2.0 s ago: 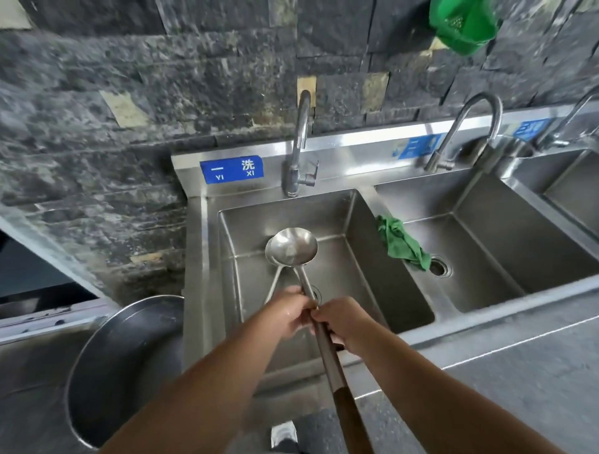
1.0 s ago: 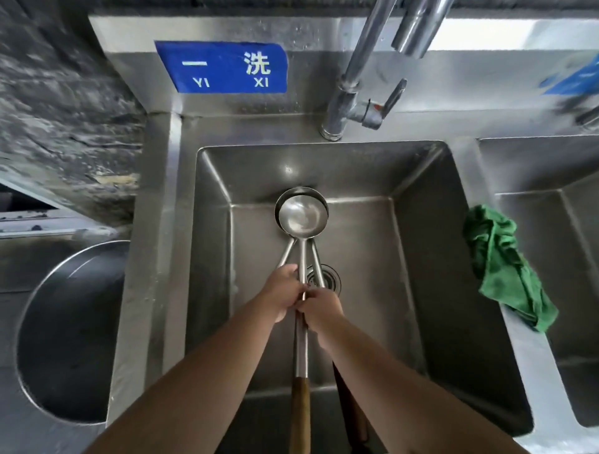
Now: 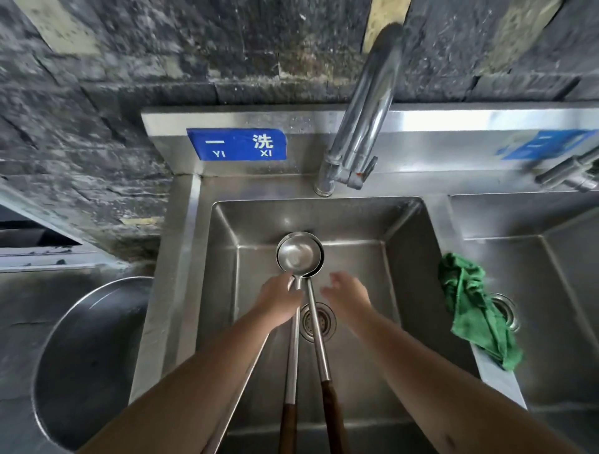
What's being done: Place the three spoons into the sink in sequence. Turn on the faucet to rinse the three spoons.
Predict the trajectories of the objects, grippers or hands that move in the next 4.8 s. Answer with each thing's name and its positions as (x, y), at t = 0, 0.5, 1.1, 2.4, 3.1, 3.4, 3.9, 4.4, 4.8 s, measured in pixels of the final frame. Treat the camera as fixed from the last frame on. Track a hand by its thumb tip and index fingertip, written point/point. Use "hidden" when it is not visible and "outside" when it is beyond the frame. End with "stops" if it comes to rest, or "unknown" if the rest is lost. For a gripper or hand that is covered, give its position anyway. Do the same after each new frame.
steel ladle with light wooden handle: (294, 346) (294, 346) (294, 346) (294, 346) (293, 354) (293, 354) (329, 362) (363, 388) (366, 381)
left hand: (299, 294)/(298, 288) (335, 195)/(328, 176) (334, 159)/(331, 158) (320, 230)/(310, 216) (288, 328)/(298, 334) (294, 346)/(301, 340) (305, 348)/(309, 350) (266, 309)/(273, 296) (296, 305)/(305, 295)
right hand: (324, 290)/(327, 279) (363, 168)/(375, 169) (372, 162)/(375, 171) (350, 217)/(350, 231) (292, 326)/(293, 328) (286, 322)/(283, 320) (311, 318)/(308, 329) (339, 370)/(345, 384) (324, 313)/(314, 327)

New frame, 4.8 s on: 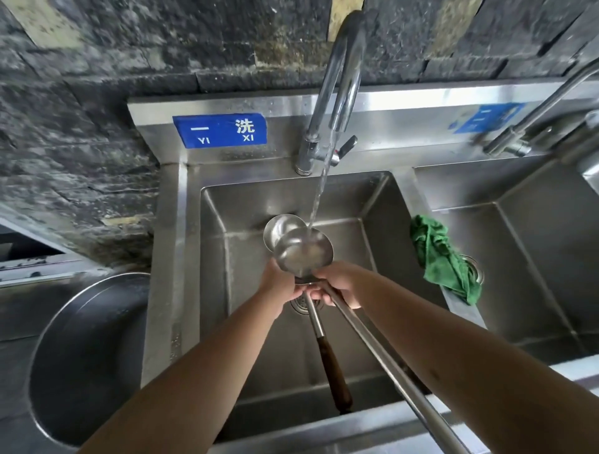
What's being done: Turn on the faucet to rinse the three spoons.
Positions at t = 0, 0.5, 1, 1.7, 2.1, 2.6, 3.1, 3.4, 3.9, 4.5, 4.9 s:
steel ladle with light wooden handle: (356, 324) (362, 310) (360, 306) (369, 296) (367, 289) (367, 286) (368, 272) (355, 270) (351, 280) (388, 306) (388, 303)
left hand: (288, 270)/(296, 262) (304, 250)/(300, 251) (290, 260)/(294, 242) (311, 217)/(314, 219) (300, 211)/(291, 204) (296, 193)/(298, 216) (296, 199)/(289, 189) (301, 207)/(270, 205) (324, 240)/(333, 240) (373, 267)/(374, 263) (374, 293)/(383, 281)
right hand: (314, 274)/(307, 287) (317, 262)/(315, 271) (319, 263)/(315, 272) (326, 261)/(313, 227) (315, 212)/(314, 236) (297, 232)/(294, 244) (301, 208)/(289, 215) (297, 209)/(288, 214) (316, 208)/(312, 213) (371, 306)/(362, 302) (367, 296)/(366, 302)

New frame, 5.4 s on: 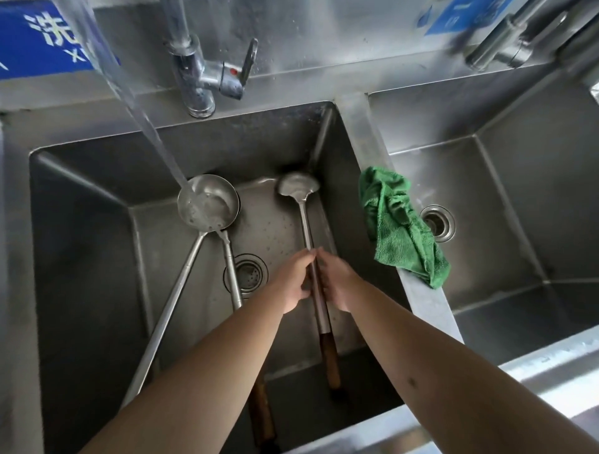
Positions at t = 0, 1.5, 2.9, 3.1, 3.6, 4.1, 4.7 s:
steel ladle with light wooden handle: (315, 286) (302, 298) stops
all-steel ladle: (170, 304) (170, 354) (307, 316) (282, 322) (266, 332) (259, 321) (262, 322)
left hand: (316, 254)/(325, 260) (183, 294)/(188, 300) (188, 249)/(192, 239) (190, 241)/(183, 234) (165, 210)/(177, 210) (151, 196)/(165, 206) (140, 153)/(172, 179)
right hand: (315, 248)/(301, 267) (188, 269)/(183, 272) (236, 246)/(235, 258) (238, 254)/(226, 251) (223, 253)/(218, 253) (195, 207)/(197, 232) (191, 185)/(179, 211)

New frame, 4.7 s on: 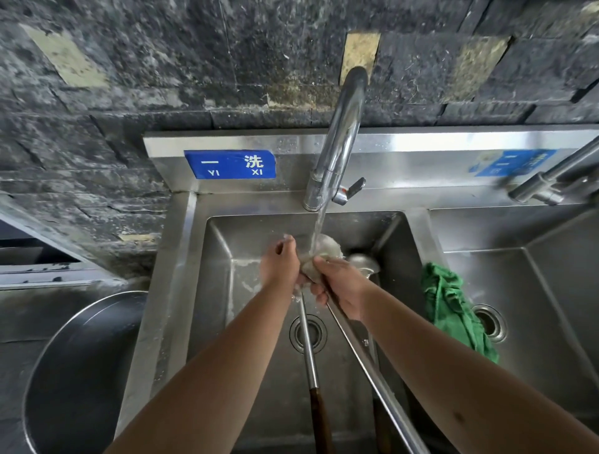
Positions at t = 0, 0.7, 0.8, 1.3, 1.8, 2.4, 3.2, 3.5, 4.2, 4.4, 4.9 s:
all-steel ladle: (360, 354) (374, 351) (374, 352) (345, 366) (363, 345) (390, 357) (389, 358) (389, 364) (390, 360) (381, 338) (381, 338)
left hand: (290, 234)/(299, 250) (293, 257)/(301, 265) (302, 278)/(307, 291) (325, 293)/(337, 297) (354, 302)/(359, 294) (388, 324)/(389, 319) (383, 321)/(368, 298) (382, 320)/(367, 298) (369, 317)/(356, 307) (337, 309)/(329, 301) (299, 292)/(297, 296)
right hand: (316, 257)/(310, 272) (313, 260)/(304, 283) (312, 261)/(306, 286) (321, 276)/(315, 287) (356, 370)/(354, 375) (384, 340)/(384, 316) (384, 335)/(376, 316) (378, 332)/(372, 315) (371, 318)/(380, 308) (356, 319)/(357, 297) (301, 310)/(304, 308)

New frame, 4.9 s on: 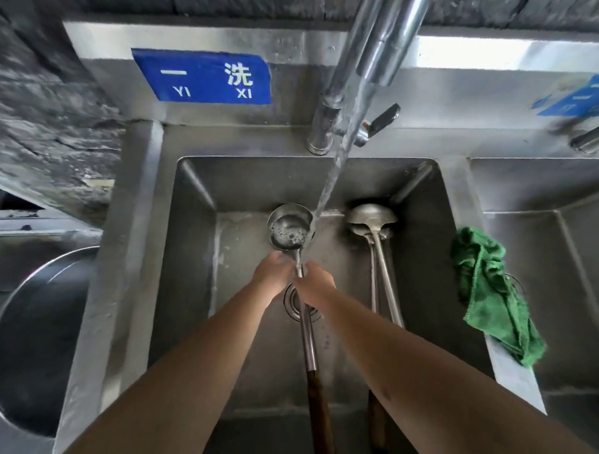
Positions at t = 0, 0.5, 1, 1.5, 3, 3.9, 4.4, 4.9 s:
steel ladle with dark wooden handle: (307, 332) (311, 332) (320, 351) (347, 363) (369, 351) (356, 356) (339, 354) (304, 347)
left hand: (297, 257)/(295, 262) (307, 281)/(306, 277) (311, 284)/(312, 289) (291, 265)/(292, 259) (298, 219)/(291, 217) (296, 213)/(311, 218) (310, 232)/(320, 244) (314, 268)/(321, 293)
right hand: (299, 278)/(302, 275) (297, 291)/(300, 292) (311, 288)/(302, 294) (315, 281)/(308, 296) (329, 254)/(320, 260) (322, 215)/(310, 262) (306, 194)/(298, 237) (295, 234)/(293, 230)

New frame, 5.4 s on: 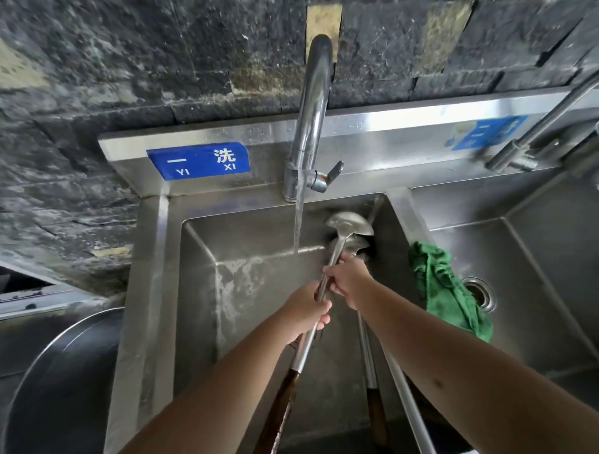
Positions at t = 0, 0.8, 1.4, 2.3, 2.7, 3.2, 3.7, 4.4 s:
steel ladle with dark wooden handle: (308, 332) (316, 321) (310, 325) (311, 317) (318, 299) stops
chrome faucet lever: (334, 172) (334, 172) (334, 172) (334, 172) (335, 169) (329, 167) (334, 165) (327, 157)
left hand: (327, 303)/(332, 296) (319, 325)/(321, 322) (311, 336)/(306, 314) (283, 258)/(266, 241) (303, 185)/(296, 169) (294, 173)/(296, 168) (287, 179)/(291, 167) (281, 189)/(293, 153)
right hand: (325, 272)/(326, 266) (327, 290)/(335, 263) (330, 305)/(329, 271) (329, 259)/(340, 223) (324, 171)/(334, 170) (316, 165)/(321, 153) (309, 184)/(309, 175) (329, 195)/(319, 197)

